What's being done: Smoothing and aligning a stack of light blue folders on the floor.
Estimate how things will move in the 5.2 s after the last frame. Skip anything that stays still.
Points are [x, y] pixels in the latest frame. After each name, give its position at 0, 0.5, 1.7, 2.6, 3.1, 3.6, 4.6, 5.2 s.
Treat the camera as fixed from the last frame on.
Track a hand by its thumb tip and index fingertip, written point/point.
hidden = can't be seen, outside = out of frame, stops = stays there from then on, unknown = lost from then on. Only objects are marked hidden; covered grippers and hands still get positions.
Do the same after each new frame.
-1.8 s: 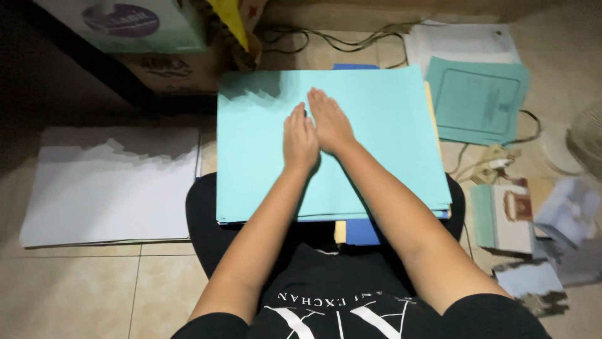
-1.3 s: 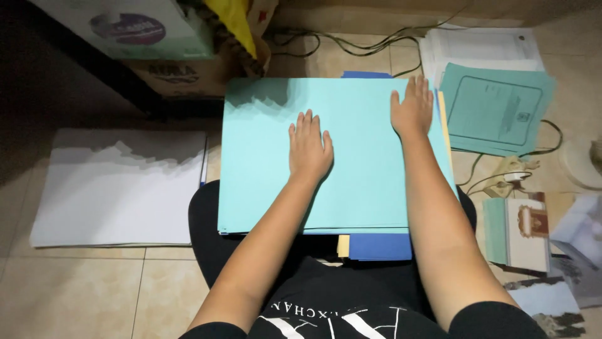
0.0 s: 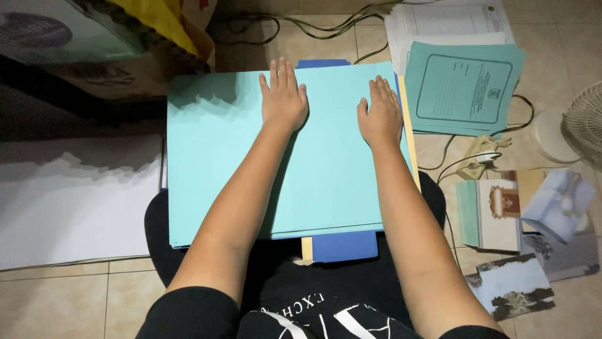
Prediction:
light blue printed folder: [461, 89] [461, 89] [461, 89] [461, 89] [459, 89] [479, 69] [355, 144] [347, 146]
left hand: [302, 85]/[288, 63] [298, 131]/[286, 108] [293, 123]/[281, 100] [297, 122]/[281, 99] [296, 115]/[282, 94] [297, 115]/[284, 94] [291, 174]/[285, 144] [298, 181]/[288, 143]
right hand: [365, 100]/[373, 80] [355, 115]/[371, 96] [346, 72]/[363, 54] [417, 138]/[417, 134] [412, 123]/[417, 116] [477, 86]/[471, 89] [404, 199]/[418, 171] [402, 201]/[410, 174]

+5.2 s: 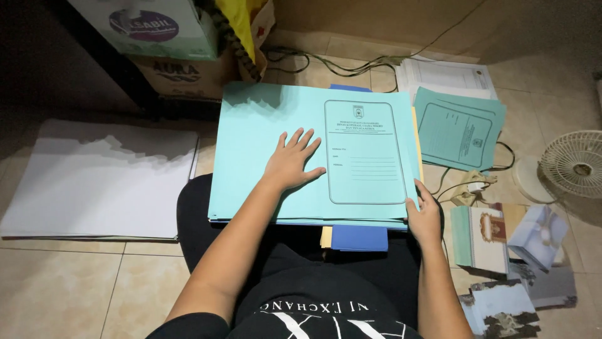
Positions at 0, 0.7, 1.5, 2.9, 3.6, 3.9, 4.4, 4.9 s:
light blue printed folder: [365, 153] [363, 152] [362, 152] [339, 135] [323, 152] [319, 152] stops
left hand: [326, 170]/[320, 141] [324, 171]/[319, 141] [326, 173]/[318, 141] [307, 152]/[308, 145] [239, 131]/[218, 107] [316, 141]/[310, 123] [313, 138]/[310, 123] [312, 134]/[307, 121]
right hand: [410, 200]/[416, 180] [408, 201]/[419, 183] [404, 199]/[412, 181] [334, 194]/[331, 175] [312, 192]/[314, 166] [311, 192]/[314, 167] [318, 151]/[317, 128] [310, 175]/[313, 149]

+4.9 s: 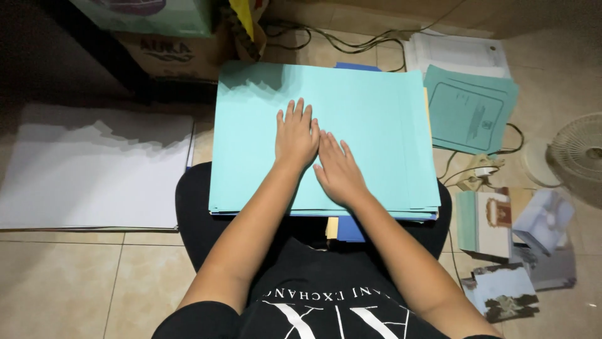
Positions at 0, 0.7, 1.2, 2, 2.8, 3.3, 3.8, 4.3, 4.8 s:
left hand: [316, 121]/[310, 107] [313, 120]/[306, 108] [310, 124]/[305, 110] [306, 126]/[304, 109] [314, 125]/[303, 107] [320, 128]/[303, 109] [317, 124]/[302, 106] [324, 138]/[314, 115] [327, 95]/[323, 77]
right hand: [314, 166]/[317, 138] [308, 98]/[317, 76] [315, 127]/[322, 105] [308, 94]/[318, 73] [364, 144]/[384, 128] [382, 117]/[404, 102] [381, 86]/[398, 76] [387, 130]/[406, 118] [386, 129]/[407, 116]

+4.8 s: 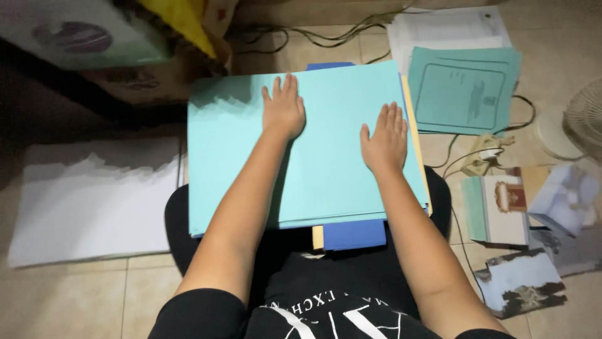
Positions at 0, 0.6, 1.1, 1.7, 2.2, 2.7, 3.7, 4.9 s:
left hand: [300, 98]/[295, 80] [302, 127]/[294, 106] [278, 125]/[281, 108] [283, 127]/[283, 115] [280, 125]/[280, 113] [280, 123]/[280, 114] [281, 123]/[279, 112] [285, 125]/[281, 113]
right hand: [365, 126]/[387, 109] [364, 126]/[384, 109] [288, 137]/[292, 113] [344, 79]/[363, 61] [341, 153]/[350, 128] [289, 127]/[287, 102] [367, 138]/[388, 120] [287, 120]/[297, 92]

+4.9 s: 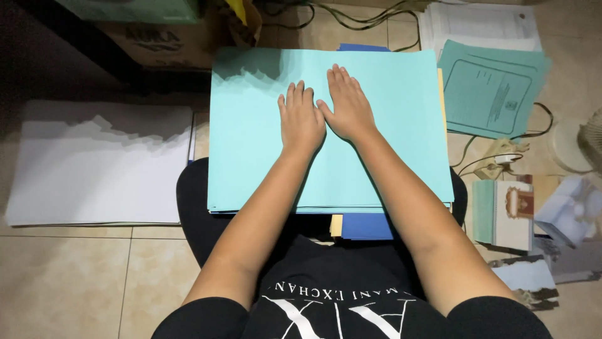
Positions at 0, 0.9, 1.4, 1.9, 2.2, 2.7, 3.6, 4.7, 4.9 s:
left hand: [314, 107]/[311, 94] [313, 109]/[312, 95] [313, 109]/[312, 95] [326, 114]/[321, 97] [331, 117]/[331, 100] [333, 112]/[326, 90] [340, 94]/[329, 67] [339, 76]/[323, 50] [342, 99]/[327, 71]
right hand: [317, 102]/[330, 73] [331, 83]/[344, 63] [361, 95]/[380, 78] [378, 103]/[400, 88] [380, 90]/[402, 76] [384, 86]/[405, 73] [382, 86]/[402, 73] [381, 86]/[401, 70] [376, 88]/[393, 72]

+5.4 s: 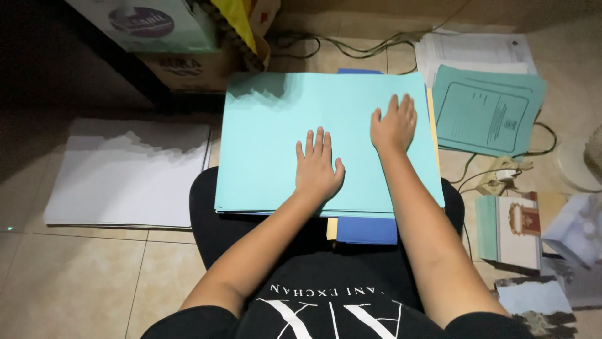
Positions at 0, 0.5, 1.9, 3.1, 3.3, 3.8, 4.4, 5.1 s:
light blue printed folder: [327, 141] [326, 140] [315, 143] stops
light blue printed folder: [485, 112] [485, 112] [485, 112] [486, 108] [499, 80] [396, 135] [384, 135] [372, 143]
left hand: [339, 160]/[327, 136] [336, 160]/[324, 136] [358, 105]/[338, 85] [354, 101]/[340, 83] [353, 102]/[341, 82] [340, 122]/[347, 115] [326, 165]/[329, 146] [327, 172]/[323, 146]
right hand: [377, 111]/[395, 99] [382, 148]/[405, 133] [432, 145]/[434, 131] [454, 131]/[454, 129] [499, 108]/[497, 98] [434, 202]/[426, 206] [416, 184]/[440, 160] [423, 178]/[431, 153]

